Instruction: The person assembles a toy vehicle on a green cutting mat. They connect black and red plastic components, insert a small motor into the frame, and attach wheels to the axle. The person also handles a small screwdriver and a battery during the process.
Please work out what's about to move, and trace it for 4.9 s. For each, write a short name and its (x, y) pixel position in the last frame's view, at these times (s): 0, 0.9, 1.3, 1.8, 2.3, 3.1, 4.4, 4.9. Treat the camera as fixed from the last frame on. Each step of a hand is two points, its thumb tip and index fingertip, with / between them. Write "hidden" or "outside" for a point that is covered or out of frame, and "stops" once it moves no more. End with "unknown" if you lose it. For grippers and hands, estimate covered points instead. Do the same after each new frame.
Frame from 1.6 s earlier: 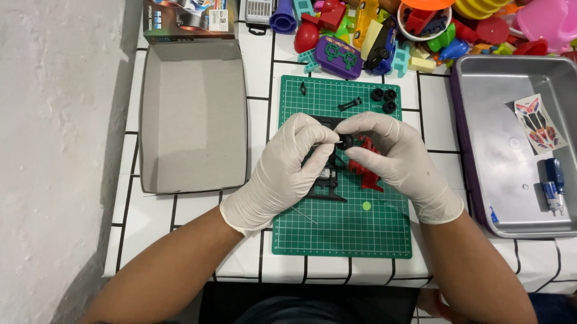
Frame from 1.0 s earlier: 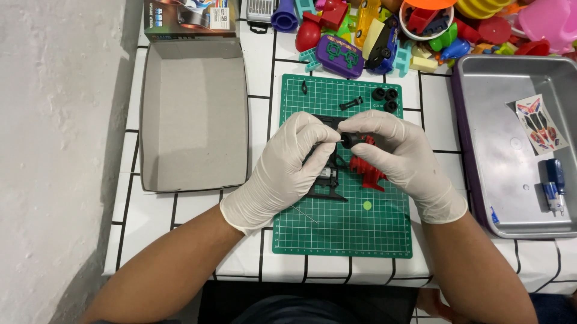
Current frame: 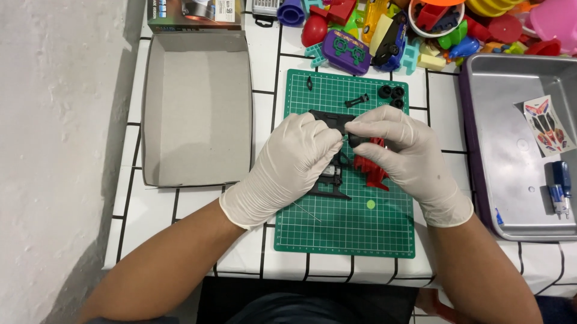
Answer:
black toy car chassis with motor: (332, 162) (332, 162) (332, 162) (332, 162) (332, 162) (332, 162) (314, 193) (314, 196)
black toy wheel: (356, 139) (412, 104) (387, 108) (346, 139) (337, 141) (329, 131) (285, 228) (281, 223)
thin metal axle: (345, 137) (398, 103) (378, 105) (350, 108) (342, 110) hidden (274, 202) (273, 202)
small light green gear: (371, 204) (371, 204) (371, 204) (371, 204) (371, 204) (350, 224) (358, 238) (349, 242)
left hand: (336, 134)/(331, 147) (347, 138)/(342, 111) (337, 129)/(339, 113) (350, 148)/(350, 130) (342, 146)/(345, 134) (332, 134)/(332, 128) (288, 232)/(282, 230) (282, 228)/(280, 218)
right hand: (355, 149)/(351, 128) (420, 104)/(401, 93) (375, 111)/(381, 96) (341, 146)/(341, 130) (354, 224)/(358, 206) (354, 228)/(353, 231) (363, 240)/(359, 242) (353, 243)/(350, 248)

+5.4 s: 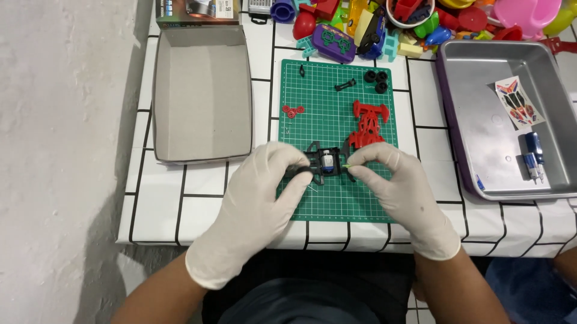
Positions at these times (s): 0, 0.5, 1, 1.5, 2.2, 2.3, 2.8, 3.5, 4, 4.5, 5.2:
black toy car chassis with motor: (312, 163) (312, 163) (312, 163) (312, 163) (320, 162) (320, 162) (322, 162) (322, 164) (322, 163) (323, 164) (328, 155)
black toy wheel: (304, 171) (342, 103) (347, 107) (381, 165) (348, 207) (348, 207) (342, 198) (342, 188) (341, 186) (343, 185) (368, 165)
thin metal axle: hidden hidden hidden (373, 137) (340, 187) (339, 186) (338, 178) (337, 168) (337, 167) (337, 165) (353, 146)
small light green gear: (346, 167) (340, 116) hidden hidden hidden hidden hidden hidden hidden hidden (341, 122)
left hand: (306, 174)/(304, 169) (342, 101)/(343, 95) (346, 114)/(348, 93) (335, 127)/(342, 126) (333, 142)/(336, 143) (332, 143)/(335, 146) (331, 144)/(332, 150) (331, 146)/(338, 146) (330, 142)/(337, 147) (331, 144)/(328, 152) (344, 128)/(345, 119)
right hand: (350, 167)/(351, 165) (341, 122)/(344, 116) (348, 120)/(354, 100) (376, 176)/(379, 158) (348, 214)/(345, 202) (347, 212)/(343, 201) (341, 200)/(345, 190) (341, 190)/(344, 180) (343, 186)/(344, 176) (343, 186)/(345, 177) (369, 171)/(376, 155)

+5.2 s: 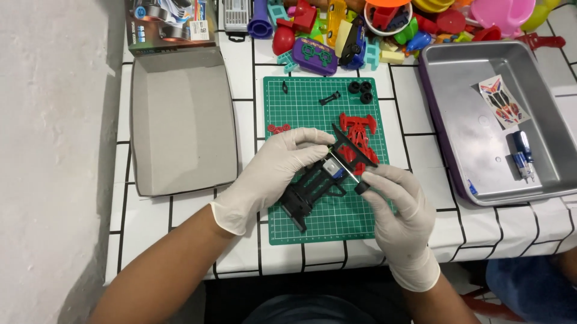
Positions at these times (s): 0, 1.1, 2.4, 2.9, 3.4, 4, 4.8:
black toy car chassis with motor: (319, 181) (337, 176) (341, 174) (345, 182) (341, 177) (331, 185) (298, 88)
black toy wheel: (362, 187) (379, 169) (380, 165) (379, 174) (373, 170) (369, 190) hidden
thin metal axle: (344, 168) (353, 162) hidden hidden hidden hidden (320, 110)
small light green gear: (329, 150) hidden hidden hidden hidden (349, 166) (323, 111)
left hand: (333, 151)/(333, 140) (333, 160)/(330, 142) (335, 164)/(333, 141) (342, 167)/(345, 146) (340, 163)/(339, 146) (313, 135)/(308, 102) (301, 86)/(316, 86)
right hand: (363, 193)/(369, 177) (377, 174)/(382, 155) (378, 169)/(384, 153) (375, 180)/(386, 164) (372, 178)/(382, 164) (368, 172)/(370, 169) (377, 109)/(375, 86)

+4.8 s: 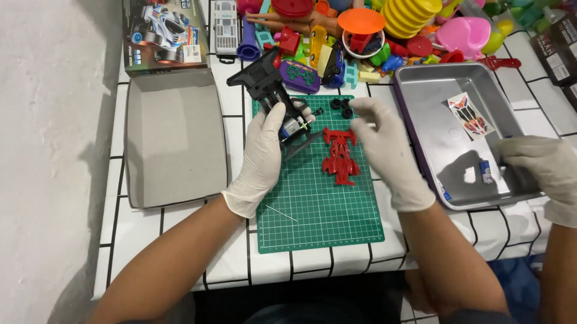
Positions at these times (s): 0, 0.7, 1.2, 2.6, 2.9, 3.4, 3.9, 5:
black toy car chassis with motor: (280, 103) (283, 122) (284, 126) (291, 124) (292, 124) (295, 121) (290, 129) (290, 130)
thin metal axle: (301, 123) (300, 141) (301, 141) hidden hidden hidden hidden hidden
small light green gear: (304, 124) (301, 141) (301, 141) (300, 140) (300, 141) (306, 136) (309, 143) (306, 145)
black toy wheel: (347, 113) (335, 114) (315, 135) (314, 142) (313, 142) (318, 137) (319, 140) (318, 145)
left hand: (283, 102)/(298, 102) (271, 109)/(300, 121) (276, 113)/(297, 120) (277, 113)/(307, 121) (277, 113)/(309, 123) (293, 110)/(308, 108) (296, 120)/(298, 119) (295, 118)/(298, 123)
right hand: (353, 122)/(352, 102) (330, 120)/(334, 103) (321, 136)/(313, 126) (313, 145)/(312, 133) (313, 145)/(314, 136) (319, 136)/(318, 126) (334, 117)/(321, 117) (327, 133)/(315, 124)

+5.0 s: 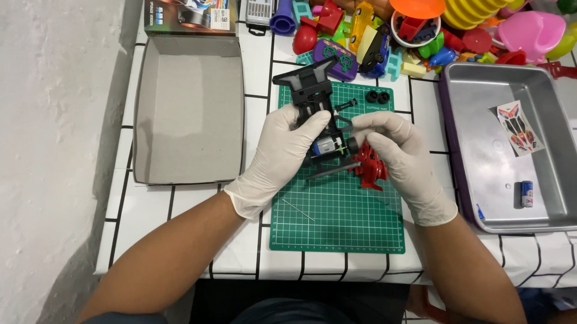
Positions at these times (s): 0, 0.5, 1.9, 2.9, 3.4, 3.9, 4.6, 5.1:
black toy car chassis with motor: (320, 122) (334, 157) (314, 117) (323, 162) stops
small light green gear: (340, 145) (339, 186) (323, 146) hidden hidden hidden hidden hidden
black toy wheel: (352, 146) (349, 187) (332, 146) (336, 189) stops
thin metal axle: (298, 210) hidden hidden (410, 95) (410, 91) (361, 121) (356, 118) (352, 123)
black toy wheel: (371, 96) (371, 96) (371, 96) (371, 96) (375, 86) (341, 109) (343, 112) (341, 117)
left hand: (332, 112)/(334, 118) (353, 153)/(348, 156) (317, 120)/(298, 106) (358, 124)/(349, 114) (377, 93)/(377, 82) (340, 110)/(341, 106) (344, 115)/(344, 111) (348, 122)/(342, 114)
right hand: (365, 134)/(351, 121) (344, 140)/(351, 100) (307, 209)/(320, 220) (405, 99)/(400, 96) (412, 100)/(402, 95) (369, 126)/(361, 120) (369, 124)/(361, 119) (366, 129)/(357, 124)

